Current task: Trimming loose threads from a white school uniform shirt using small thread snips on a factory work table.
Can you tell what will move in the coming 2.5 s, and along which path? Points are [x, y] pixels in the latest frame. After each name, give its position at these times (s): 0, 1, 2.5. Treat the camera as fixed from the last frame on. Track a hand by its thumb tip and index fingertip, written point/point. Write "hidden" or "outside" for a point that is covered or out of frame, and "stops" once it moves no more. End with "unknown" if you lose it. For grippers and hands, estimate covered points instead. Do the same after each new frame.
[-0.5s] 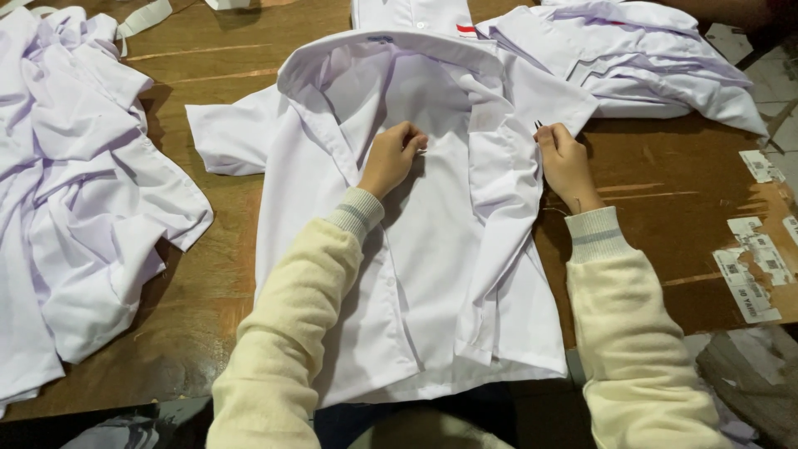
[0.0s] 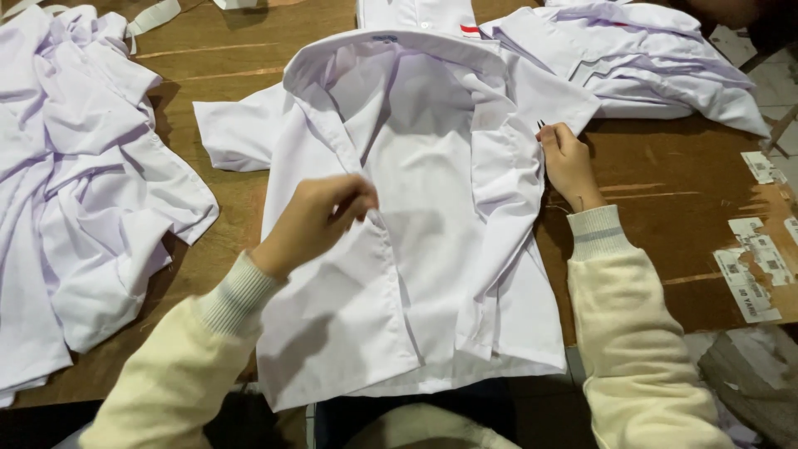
small dark thread snips: [542, 127] [548, 306] [573, 406]
left hand: [368, 198]/[366, 204] [173, 403]/[184, 408] [424, 30]/[431, 24]
right hand: [547, 124]/[540, 138] [517, 306]/[532, 302] [543, 412]/[557, 398]

